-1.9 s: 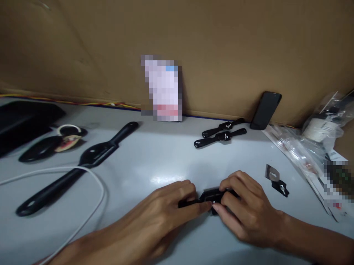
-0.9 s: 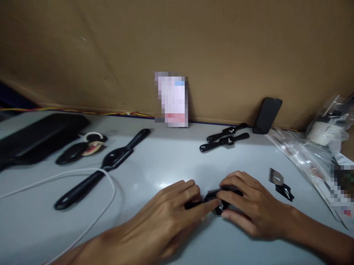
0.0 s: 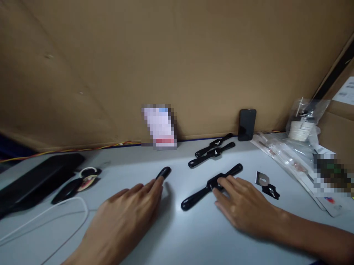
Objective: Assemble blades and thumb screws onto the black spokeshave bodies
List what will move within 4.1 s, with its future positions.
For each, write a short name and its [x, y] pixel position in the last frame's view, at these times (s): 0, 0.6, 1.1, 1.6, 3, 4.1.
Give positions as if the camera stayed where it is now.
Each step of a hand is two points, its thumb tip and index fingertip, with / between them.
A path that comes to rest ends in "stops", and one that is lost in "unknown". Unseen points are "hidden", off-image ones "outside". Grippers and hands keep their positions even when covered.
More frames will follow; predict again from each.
black spokeshave body: [216, 183] [217, 160] stops
black spokeshave body: [148, 188] [182, 203] [180, 207] [190, 209] hidden [207, 220]
slotted steel blade: [262, 180] [262, 180] [261, 179] [258, 175] [247, 167] [243, 166]
left hand: [150, 193]/[161, 191] [175, 214]/[193, 192] [176, 205]/[187, 194] [174, 201]/[187, 193] unknown
right hand: [216, 200]/[213, 190] [249, 152]/[248, 156] [271, 190]/[269, 185] [260, 184]/[257, 174] [240, 162]/[236, 160] [240, 169]/[238, 168]

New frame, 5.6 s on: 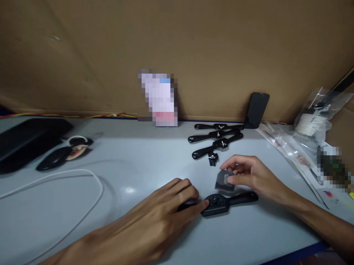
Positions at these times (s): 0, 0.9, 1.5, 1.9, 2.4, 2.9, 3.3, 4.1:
slotted steel blade: [225, 181] [214, 201] [215, 199] [216, 199] [215, 200] [215, 198] [213, 195] [217, 195]
small black cap plate: [213, 158] [213, 158] [214, 158] [225, 170] [226, 170] [222, 178] [213, 201] [216, 202]
left hand: [184, 209]/[213, 206] [178, 210]/[212, 205] [179, 211]/[212, 203] [181, 211]/[214, 202] [178, 209]/[213, 202] [186, 203]/[213, 192] [180, 207]/[214, 201] [176, 208]/[213, 198]
right hand: [227, 184]/[222, 171] [217, 195]/[209, 199] [216, 164]/[211, 157] [225, 167]/[222, 171] [231, 168]/[226, 160] [233, 179]/[228, 187] [221, 207]/[217, 211] [245, 149]/[242, 152]

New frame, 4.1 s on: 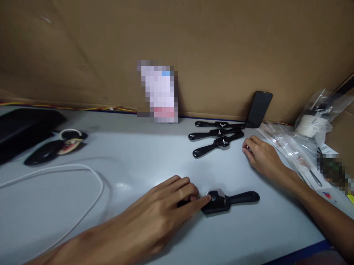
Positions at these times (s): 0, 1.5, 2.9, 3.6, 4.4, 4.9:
silver thumb screw: [244, 145] [209, 194] [215, 194] [217, 193] [215, 191] [212, 190]
left hand: [176, 207]/[214, 197] [190, 202]/[206, 202] [193, 200]/[214, 195] [190, 200]/[212, 193] [193, 201]/[213, 198] [192, 201]/[209, 202]
right hand: [246, 149]/[243, 151] [218, 191]/[213, 201] [225, 198]/[216, 191] [221, 195]/[211, 190] [215, 195]/[208, 191] [219, 191]/[210, 194]

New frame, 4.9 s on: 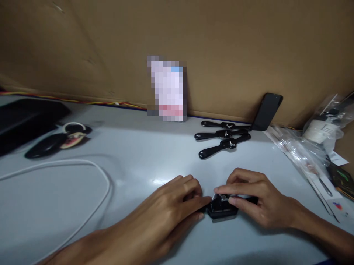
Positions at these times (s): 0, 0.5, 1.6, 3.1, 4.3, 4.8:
left hand: [198, 206]/[216, 208] [199, 206]/[221, 203] [199, 205]/[218, 205] [202, 206]/[214, 210] [202, 206]/[214, 211] [203, 205]/[212, 213]
right hand: [228, 197]/[218, 200] [217, 198]/[229, 208] [220, 201]/[228, 195] [221, 197]/[215, 205] [218, 204]/[222, 203] [216, 205]/[228, 207]

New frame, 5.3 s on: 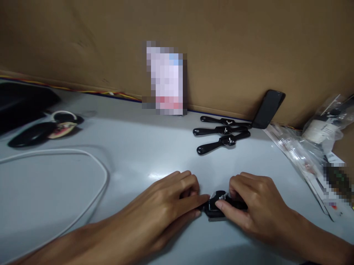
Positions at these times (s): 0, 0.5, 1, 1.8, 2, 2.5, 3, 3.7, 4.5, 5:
silver thumb screw: [222, 197] [220, 198] [221, 196] [217, 197] [218, 197] [214, 198] [218, 197] [222, 199] [222, 199] [218, 198]
right hand: [218, 196]/[230, 203] [224, 197]/[217, 204] [219, 202]/[224, 201] [218, 202]/[218, 204] [217, 199]/[219, 205] [223, 201]/[209, 205] [222, 198]/[215, 200] [221, 191]/[224, 201] [219, 200]/[212, 203] [215, 190]/[229, 207]

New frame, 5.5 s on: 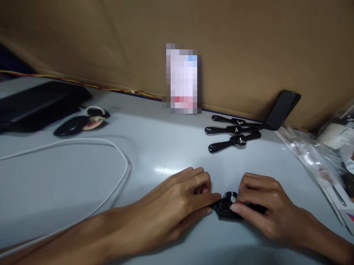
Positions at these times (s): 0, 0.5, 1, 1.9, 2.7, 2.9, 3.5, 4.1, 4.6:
left hand: [209, 201]/[222, 204] [210, 199]/[218, 209] [209, 201]/[217, 210] [210, 202]/[220, 205] [209, 198]/[220, 205] [208, 199]/[219, 207] [208, 198]/[221, 207] [208, 200]/[221, 206] [198, 203]/[232, 200]
right hand: [231, 199]/[240, 216] [236, 223]/[233, 201] [235, 220]/[234, 207] [238, 197]/[227, 196] [254, 176]/[249, 194] [247, 188]/[232, 178] [250, 186]/[236, 186] [247, 189]/[232, 182] [249, 168]/[240, 158]

